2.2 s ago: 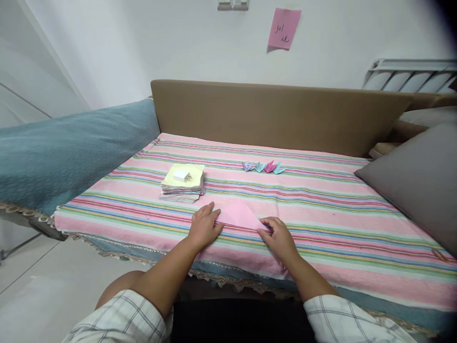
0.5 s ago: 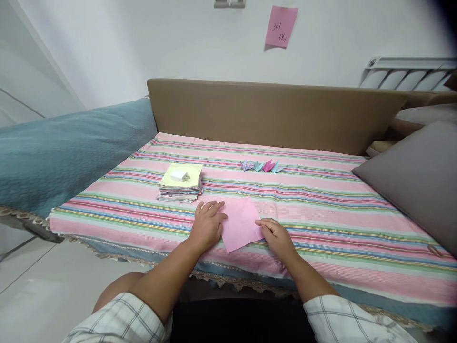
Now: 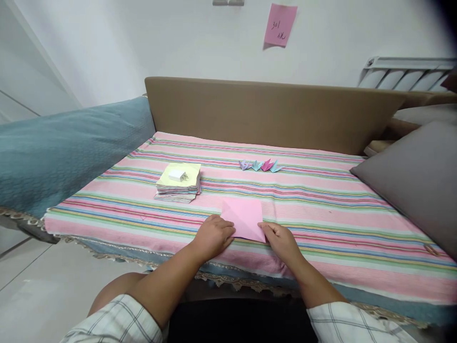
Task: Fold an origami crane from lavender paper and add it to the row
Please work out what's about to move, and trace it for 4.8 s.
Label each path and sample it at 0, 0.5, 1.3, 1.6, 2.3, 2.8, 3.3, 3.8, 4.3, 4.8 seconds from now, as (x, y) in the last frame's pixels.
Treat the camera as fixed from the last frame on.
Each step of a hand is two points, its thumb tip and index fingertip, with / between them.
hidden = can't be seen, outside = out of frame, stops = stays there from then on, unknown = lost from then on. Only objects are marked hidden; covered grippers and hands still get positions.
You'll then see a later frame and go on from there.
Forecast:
left hand: (234, 238)/(236, 234) (220, 226)/(223, 230) (217, 228)/(221, 227) (217, 228)/(216, 226) (217, 220)/(209, 225) (238, 242)/(241, 225) (243, 263)/(248, 236) (239, 263)/(244, 237) (231, 260)/(235, 236) (215, 247)/(215, 232)
right hand: (263, 224)/(257, 229) (261, 235)/(254, 230) (261, 234)/(257, 229) (261, 232)/(260, 231) (260, 223)/(265, 229) (259, 223)/(266, 229) (258, 225)/(257, 223) (251, 236)/(245, 226) (256, 233)/(249, 227) (265, 229)/(260, 228)

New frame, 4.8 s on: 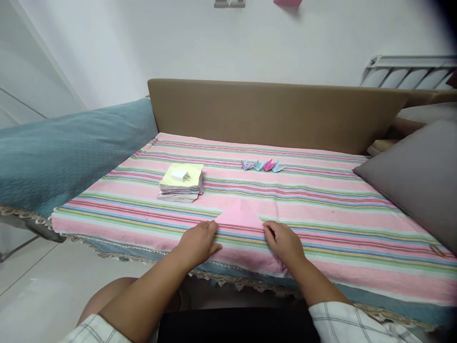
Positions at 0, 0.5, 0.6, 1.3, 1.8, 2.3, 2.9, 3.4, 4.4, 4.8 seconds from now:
pink square origami paper: (239, 215) (240, 215) (240, 215) (242, 215) (240, 215) (238, 225) (239, 225) (239, 225) (239, 223) (239, 217)
left hand: (218, 247)/(217, 232) (213, 224)/(212, 219) (213, 223)/(214, 215) (219, 222)/(219, 220) (213, 223)/(220, 219) (219, 227)/(219, 216) (229, 257)/(232, 220) (222, 249)/(227, 219) (219, 230)/(219, 219) (217, 219)/(218, 218)
right hand: (268, 229)/(263, 228) (268, 229)/(265, 229) (267, 229)/(265, 227) (265, 227)/(264, 224) (268, 228)/(259, 227) (258, 230)/(257, 224) (258, 231)/(249, 223) (257, 242)/(254, 223) (257, 241)/(255, 223) (260, 227)/(255, 221)

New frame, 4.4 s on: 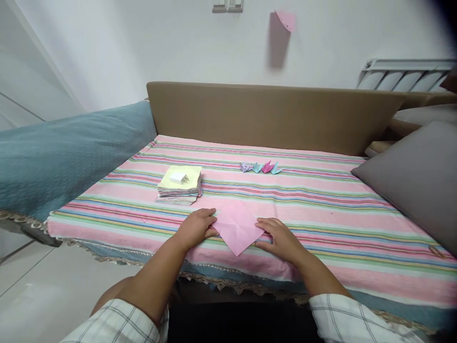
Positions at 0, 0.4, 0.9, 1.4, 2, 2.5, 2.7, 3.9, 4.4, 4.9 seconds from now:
pink square origami paper: (238, 226) (238, 219) (243, 206) (234, 221) (231, 221) (230, 220) (233, 221) (233, 222) (230, 219) (231, 219)
left hand: (218, 232)/(218, 221) (215, 222)/(217, 220) (216, 207)/(212, 212) (217, 212)/(211, 218) (220, 212)/(217, 219) (218, 218)/(214, 208) (224, 226)/(232, 216) (214, 226)/(211, 211) (218, 216)/(215, 213) (223, 220)/(218, 222)
right hand: (256, 244)/(253, 225) (259, 229)/(254, 224) (267, 215)/(264, 211) (255, 222)/(252, 215) (235, 233)/(234, 220) (235, 234)/(234, 221) (235, 234)/(234, 221) (247, 228)/(245, 222) (233, 234)/(232, 223) (233, 233)/(232, 221)

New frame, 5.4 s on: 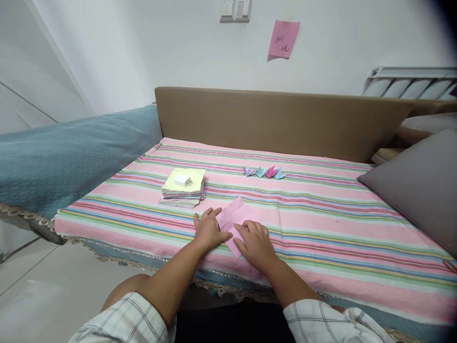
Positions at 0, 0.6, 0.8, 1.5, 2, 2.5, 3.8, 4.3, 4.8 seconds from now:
right hand: (236, 238)/(235, 226) (254, 231)/(262, 221) (254, 230)/(260, 221) (252, 228)/(252, 218) (239, 235)/(238, 224) (239, 235)/(239, 222) (254, 229)/(261, 222) (251, 229)/(259, 215) (253, 224)/(267, 212)

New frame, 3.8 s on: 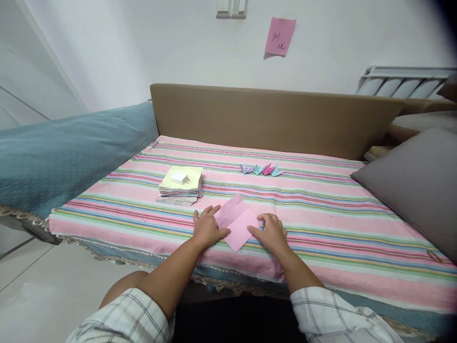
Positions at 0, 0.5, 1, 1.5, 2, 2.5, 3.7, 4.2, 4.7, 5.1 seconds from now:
left hand: (229, 232)/(226, 220) (229, 233)/(226, 219) (229, 232)/(227, 220) (229, 233)/(224, 223) (230, 232)/(225, 223) (230, 232)/(225, 220) (231, 230)/(226, 229) (230, 229)/(230, 226) (230, 235)/(231, 227) (231, 240)/(230, 231)
right hand: (250, 226)/(258, 219) (248, 225)/(255, 212) (249, 220)/(263, 209) (245, 227)/(245, 219) (243, 227)/(246, 217) (244, 226)/(246, 216) (245, 227)/(239, 224) (241, 226)/(243, 227) (245, 232)/(241, 229) (244, 236)/(241, 231)

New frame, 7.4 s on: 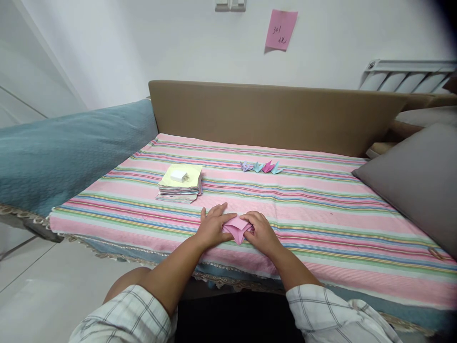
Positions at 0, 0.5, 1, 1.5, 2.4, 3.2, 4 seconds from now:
left hand: (232, 238)/(236, 215) (232, 239)/(236, 219) (232, 239)/(236, 221) (234, 240)/(238, 225) stops
right hand: (248, 230)/(239, 218) (248, 231)/(239, 223) (247, 232)/(240, 225) (244, 233)/(239, 226) (246, 237)/(240, 233) (244, 226)/(239, 221) (248, 227)/(243, 225)

